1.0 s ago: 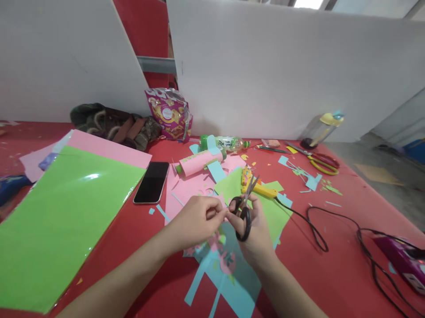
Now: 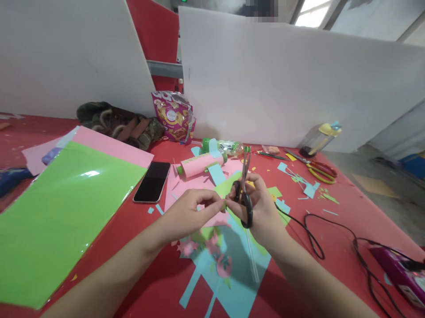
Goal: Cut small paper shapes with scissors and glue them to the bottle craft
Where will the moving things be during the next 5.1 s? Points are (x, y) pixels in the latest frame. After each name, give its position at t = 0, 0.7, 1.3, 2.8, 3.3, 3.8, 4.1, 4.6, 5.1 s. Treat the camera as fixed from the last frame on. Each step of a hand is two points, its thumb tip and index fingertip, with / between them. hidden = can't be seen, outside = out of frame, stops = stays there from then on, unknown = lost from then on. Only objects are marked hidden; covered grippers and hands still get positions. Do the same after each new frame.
black-handled scissors: (243, 189) (238, 192) (235, 210) (229, 208) (228, 207) (228, 206) (227, 206) (226, 205) (223, 205)
small green paper piece: (225, 204) (216, 189) (215, 190) (213, 193) (213, 191) stops
left hand: (222, 202)/(219, 215) (213, 187)/(206, 202) (211, 188)/(205, 202) (210, 191)/(205, 206) (211, 190)/(203, 206) (213, 191)/(206, 206) stops
right hand: (225, 203)/(244, 184) (240, 199)/(236, 188) (243, 224)/(230, 212) (239, 216)/(232, 213) (236, 213)/(230, 212) (239, 211)/(231, 212) (234, 210)/(228, 209) (233, 209)/(225, 209) (228, 210)/(223, 207)

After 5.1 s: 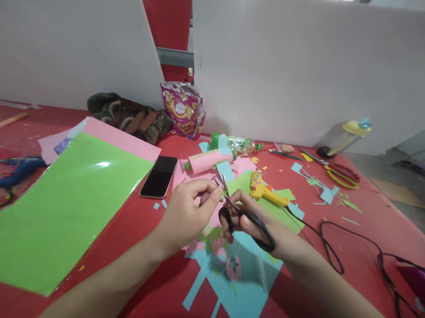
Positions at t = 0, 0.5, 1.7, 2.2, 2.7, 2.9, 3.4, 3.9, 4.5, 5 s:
black-handled scissors: (235, 211) (234, 212) (233, 212) (233, 212) (243, 198) (251, 198) (240, 207) (257, 196) stops
small green paper piece: (224, 192) (223, 191) (224, 192) (225, 193) (229, 200) (234, 210) (231, 221) (235, 204) stops
left hand: (221, 190)/(217, 206) (221, 189)/(219, 205) (223, 190)/(220, 204) (223, 189)/(222, 205) (229, 197)/(225, 215) (234, 210)/(224, 226) (226, 218)/(222, 233) (234, 205)/(234, 219) (231, 203)/(230, 218) (231, 205)/(229, 218)
right hand: (243, 219)/(235, 212) (240, 220)/(235, 214) (233, 223)/(233, 211) (234, 221)/(233, 212) (239, 210)/(243, 193) (235, 208)/(250, 189) (228, 224)/(240, 198) (236, 205)/(258, 186) stops

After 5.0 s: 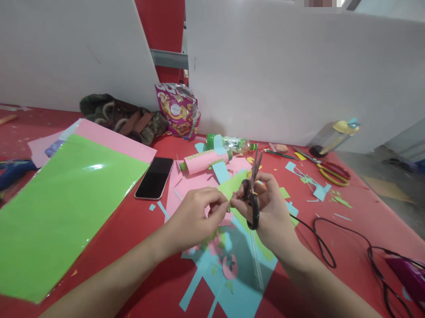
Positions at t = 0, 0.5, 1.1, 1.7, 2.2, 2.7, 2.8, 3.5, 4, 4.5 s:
black-handled scissors: (252, 192) (252, 191) (252, 192) (251, 192) (253, 192) (251, 192) (250, 191) (234, 226) (235, 232) (237, 233)
small green paper piece: (229, 205) (229, 206) (230, 205) (230, 205) (231, 203) (229, 202) (227, 200) (220, 191) (227, 205) (229, 205)
left hand: (226, 204)/(224, 216) (225, 204)/(224, 216) (226, 204)/(225, 216) (226, 203)/(226, 216) (225, 206)/(227, 215) (225, 203)/(224, 215) (223, 201)/(222, 213) (217, 192)/(217, 204) (220, 206)/(219, 217) (223, 206)/(221, 217)
right hand: (232, 202)/(253, 183) (233, 201)/(253, 183) (233, 201)/(252, 182) (232, 203)/(252, 183) (233, 203)/(254, 183) (232, 201)/(252, 182) (233, 200)/(251, 182) (232, 237)/(231, 219) (235, 242)/(232, 226) (238, 242)/(233, 227)

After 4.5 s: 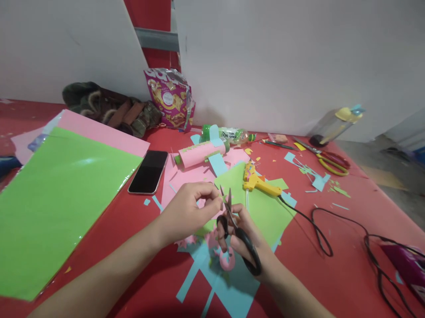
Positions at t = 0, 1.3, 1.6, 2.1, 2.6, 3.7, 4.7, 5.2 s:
left hand: (218, 200)/(216, 211) (221, 200)/(220, 213) (221, 199)/(219, 213) (220, 201)/(215, 214) (218, 200)/(211, 215) (214, 204)/(206, 217) (224, 202)/(218, 219) (224, 205)/(222, 225)
right hand: (233, 237)/(229, 220) (234, 238)/(230, 221) (236, 236)/(230, 221) (236, 240)/(230, 222) (232, 243)/(229, 223) (227, 248)/(227, 225) (237, 242)/(232, 222) (235, 238)/(231, 221)

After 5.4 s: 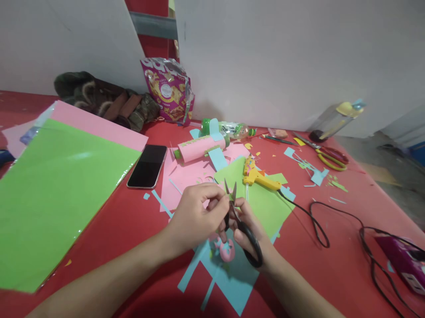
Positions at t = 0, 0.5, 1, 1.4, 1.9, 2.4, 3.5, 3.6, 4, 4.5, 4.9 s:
black-handled scissors: (236, 220) (235, 221) (235, 225) (235, 226) (234, 227) (235, 229) (234, 227) (234, 227) (234, 226) (232, 223) (237, 214)
small green paper piece: (230, 197) (231, 199) (232, 204) (232, 206) (232, 208) (233, 210) (233, 210) (233, 210) (232, 208) (229, 204) (230, 203)
right hand: (237, 232)/(232, 215) (234, 232)/(230, 215) (234, 235)/(231, 218) (231, 233)/(230, 218) (230, 235)/(230, 221) (227, 237)/(227, 220) (230, 238)/(227, 221) (230, 238)/(228, 221) (228, 237)/(228, 221) (227, 233)/(229, 219) (235, 223)/(235, 212)

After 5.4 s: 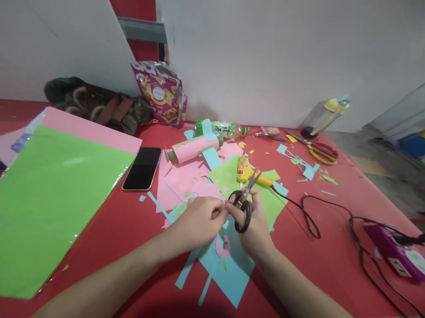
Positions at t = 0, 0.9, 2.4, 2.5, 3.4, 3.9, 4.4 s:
black-handled scissors: (244, 199) (241, 196) (230, 202) stops
left hand: (223, 209)/(217, 225) (221, 200)/(219, 207) (175, 233)/(175, 240) (176, 231)/(178, 237) (203, 200)/(201, 195) stops
right hand: (227, 204)/(242, 194) (224, 203)/(241, 191) (215, 211)/(229, 198) stops

